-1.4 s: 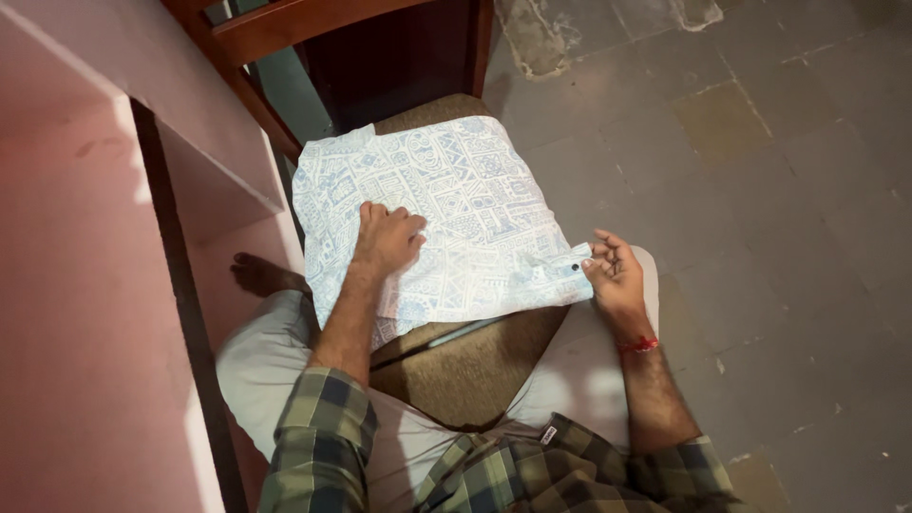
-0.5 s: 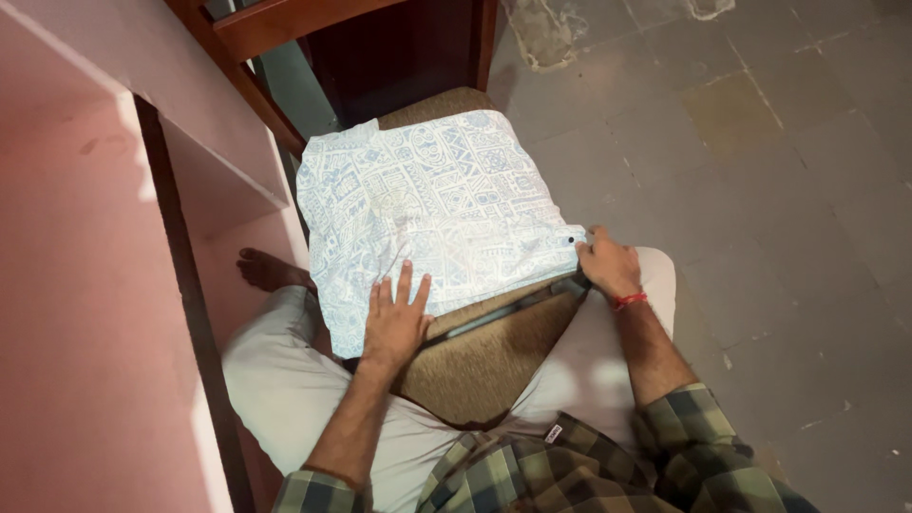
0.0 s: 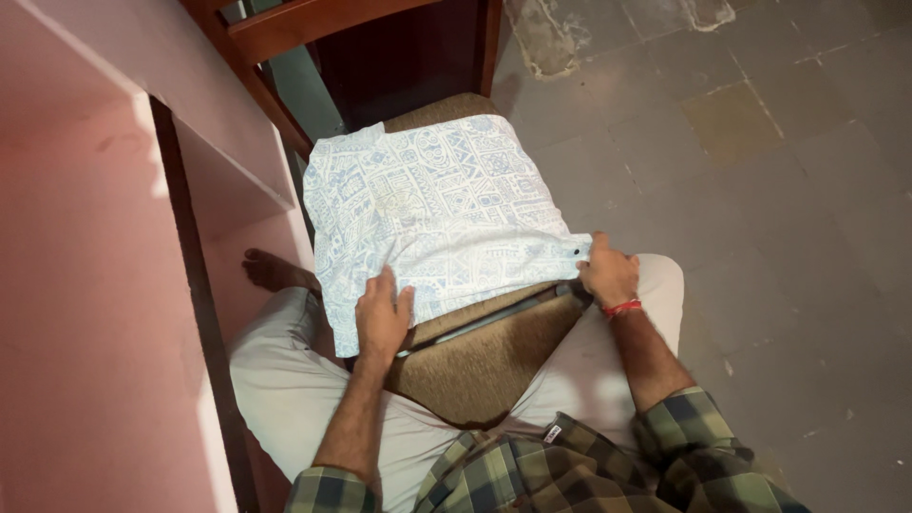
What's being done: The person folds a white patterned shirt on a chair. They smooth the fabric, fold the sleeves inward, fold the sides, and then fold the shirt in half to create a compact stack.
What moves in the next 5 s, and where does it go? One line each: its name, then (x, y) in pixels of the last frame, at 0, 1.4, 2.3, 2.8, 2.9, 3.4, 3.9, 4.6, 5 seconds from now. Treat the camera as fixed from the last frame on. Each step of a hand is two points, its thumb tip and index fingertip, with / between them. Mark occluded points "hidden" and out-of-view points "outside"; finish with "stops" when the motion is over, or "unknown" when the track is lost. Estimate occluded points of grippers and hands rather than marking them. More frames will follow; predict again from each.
white shirt with blue pattern: (430, 221) (433, 229) (435, 231) (434, 232) (434, 229) (438, 224) (450, 224) (432, 232) (437, 251)
left hand: (408, 288)/(393, 271) (343, 288)/(319, 295) (390, 276)/(335, 280) (339, 291)/(349, 303) (338, 289)/(345, 304) (327, 202)/(308, 194) (327, 187)/(316, 182) (298, 223)/(305, 225) (309, 266)/(315, 272)
right hand: (579, 264)/(596, 242) (476, 273)/(489, 232) (508, 250)/(532, 215) (560, 228)/(567, 223) (559, 227)/(567, 224) (527, 167)/(530, 152) (531, 115)/(510, 94) (557, 143)/(549, 137) (574, 194)/(571, 185)

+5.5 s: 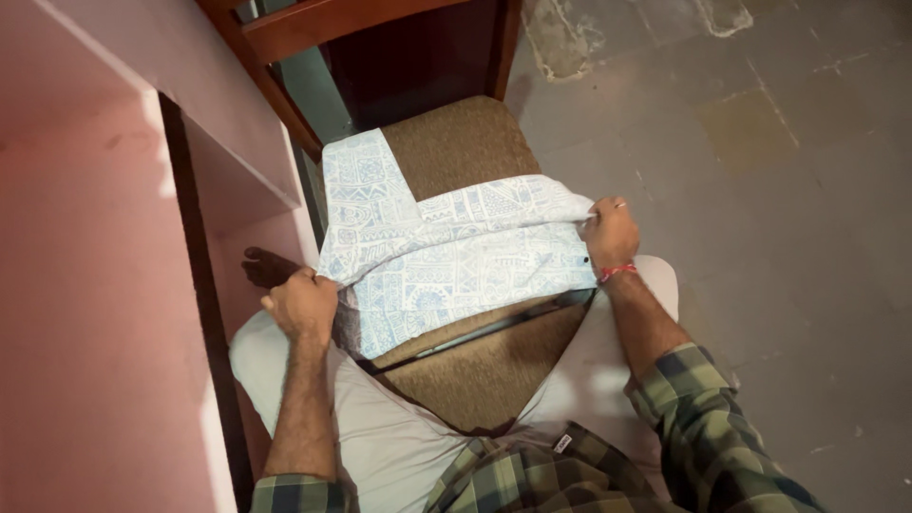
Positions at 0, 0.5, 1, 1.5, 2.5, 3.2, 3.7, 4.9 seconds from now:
white shirt with blue pattern: (442, 254) (440, 253) (444, 254) (457, 253) (480, 267) (433, 262) (427, 281) (469, 249)
left hand: (322, 274)/(320, 278) (328, 287)/(321, 296) (328, 283)/(304, 273) (441, 240)/(444, 236) (480, 225)/(445, 201) (347, 257)/(350, 258) (355, 265)/(355, 261) (358, 312)/(375, 302)
right hand: (594, 219)/(594, 213) (591, 219)/(594, 219) (596, 230)/(596, 216) (531, 236)/(525, 229) (559, 184)/(548, 197) (398, 178)/(415, 169) (414, 248)/(412, 250) (592, 298)/(660, 211)

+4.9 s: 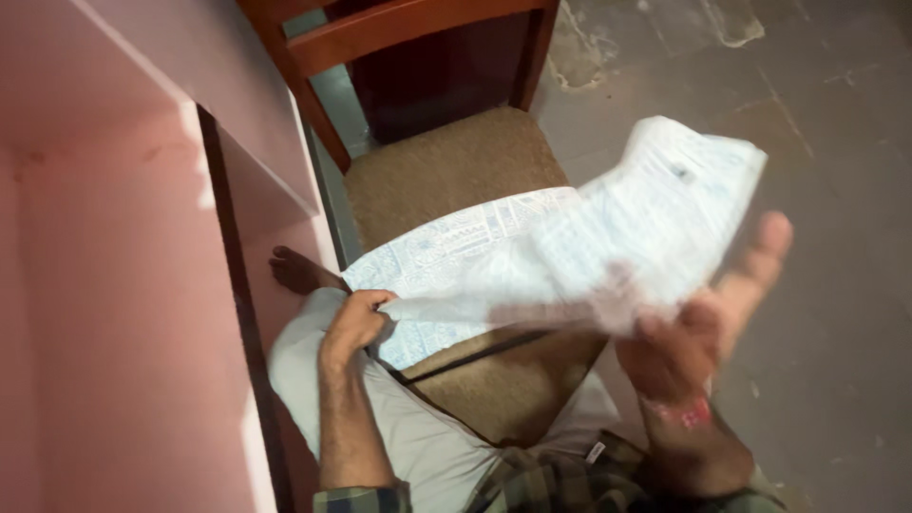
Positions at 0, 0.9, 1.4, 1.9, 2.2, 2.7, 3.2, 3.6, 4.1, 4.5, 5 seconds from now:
white shirt with blue pattern: (506, 264) (501, 266) (506, 266) (502, 274) (504, 268) (494, 267) (488, 268) (485, 269) (493, 277) (493, 280) (481, 281)
left hand: (386, 322)/(403, 313) (373, 287)/(380, 297) (384, 264)/(386, 261) (385, 241)/(384, 240) (389, 243)/(386, 240) (472, 305)/(483, 266) (449, 300)/(451, 265) (426, 286)/(432, 267) (383, 253)/(366, 257) (366, 250)/(364, 265) (373, 254)/(364, 272)
right hand: (646, 318)/(718, 233) (674, 186)/(649, 166) (653, 196)/(625, 187) (629, 220)/(618, 214) (625, 225)/(622, 219) (610, 242)/(615, 226) (620, 249)/(617, 229) (622, 247)/(619, 228) (556, 221)/(554, 208) (507, 229)/(513, 199) (488, 247)/(497, 210)

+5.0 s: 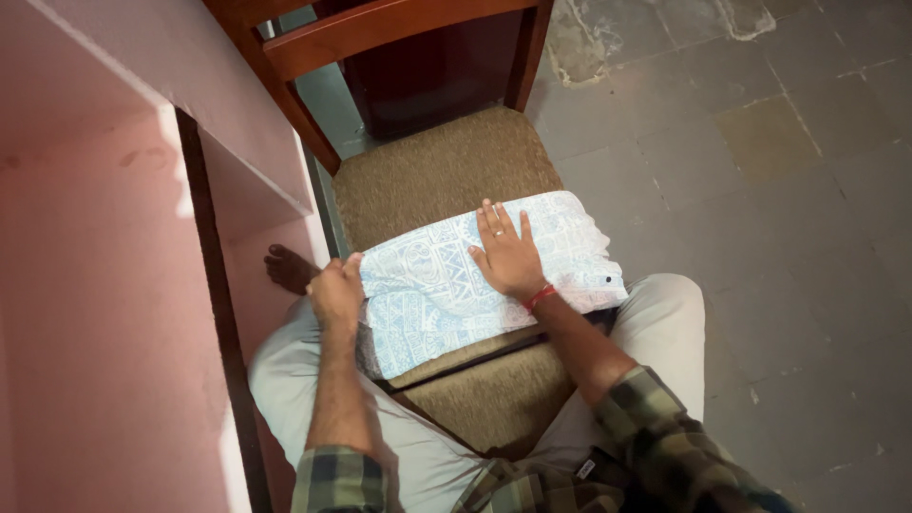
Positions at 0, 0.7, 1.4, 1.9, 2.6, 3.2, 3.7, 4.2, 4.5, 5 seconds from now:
left hand: (358, 255)/(350, 273) (376, 254)/(374, 258) (365, 260)/(367, 262) (353, 258)/(357, 260) (450, 269)/(393, 243) (432, 264)/(392, 239) (436, 272)/(391, 250) (344, 291)/(344, 298) (336, 313)/(360, 317) (330, 306)/(316, 328)
right hand: (474, 248)/(483, 210) (472, 225)/(463, 216) (472, 233)/(486, 221) (475, 215)/(482, 215) (516, 221)/(556, 197) (548, 207)/(571, 187) (511, 236)/(540, 201) (542, 223)/(568, 200) (527, 240)/(549, 214) (447, 273)/(464, 238)

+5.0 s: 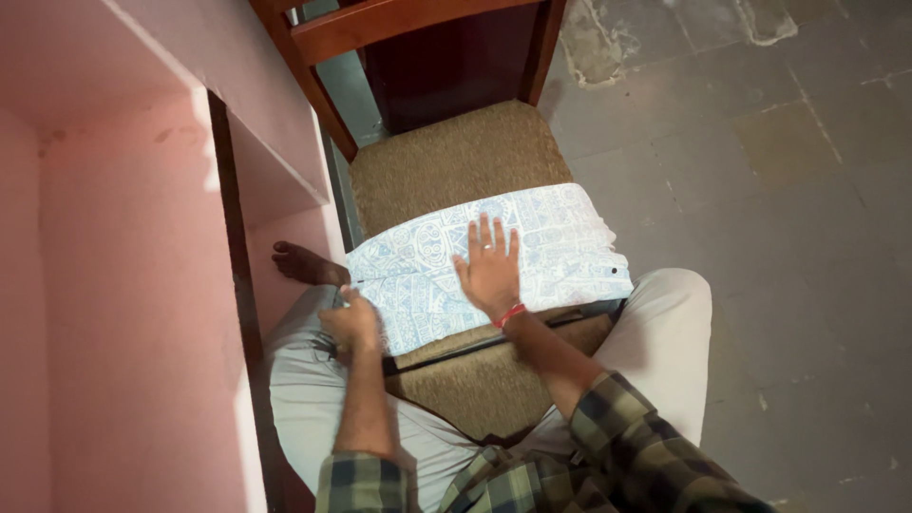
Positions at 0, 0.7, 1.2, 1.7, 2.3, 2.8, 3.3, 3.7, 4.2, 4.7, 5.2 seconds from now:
white shirt with blue pattern: (463, 268) (475, 264) (489, 257) (489, 257) (489, 257) (489, 257) (508, 242) (526, 233) (482, 250) (480, 254) (485, 256)
left hand: (341, 286)/(326, 307) (410, 274)/(380, 255) (473, 465)/(483, 450) (481, 440)/(477, 433) (484, 475)/(508, 465) (512, 266)/(473, 229) (482, 238)/(428, 224) (524, 241)/(487, 206) (535, 279)/(532, 245) (534, 270)/(533, 242) (566, 267)/(552, 221)
right hand: (455, 256)/(474, 222) (469, 281)/(482, 244) (473, 280)/(488, 243) (473, 281)/(487, 245) (476, 278)/(490, 242) (552, 214)/(577, 193) (596, 212)/(599, 206) (582, 205)/(585, 204) (600, 218)/(596, 232) (600, 228)/(602, 232) (613, 253)/(592, 266)

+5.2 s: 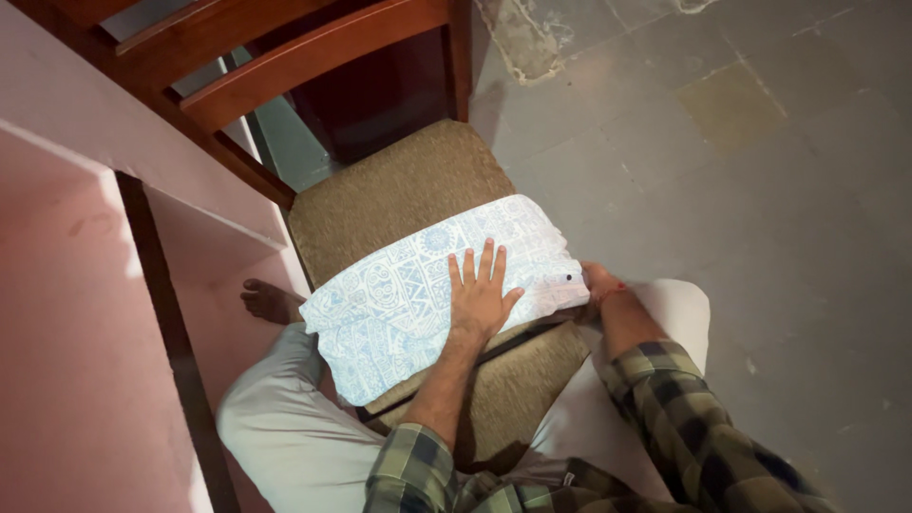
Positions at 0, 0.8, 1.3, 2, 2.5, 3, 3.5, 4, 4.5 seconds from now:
white shirt with blue pattern: (439, 292) (443, 296) (458, 283) (438, 294) (440, 292) (437, 292) (441, 294) (436, 294) (434, 298)
left hand: (523, 290)/(501, 246) (519, 291)/(500, 253) (559, 323)/(558, 269) (516, 261)/(514, 253) (519, 247)/(512, 240) (528, 241)/(526, 242) (529, 237)/(526, 233) (551, 252)/(549, 250) (551, 267)/(554, 245)
right hand: (575, 261)/(557, 277) (593, 228)/(579, 231) (617, 208)/(602, 199) (569, 252)/(574, 271) (563, 247)/(561, 250) (561, 248)/(559, 253) (559, 249)/(554, 242) (570, 250)/(574, 252) (569, 260)/(566, 264)

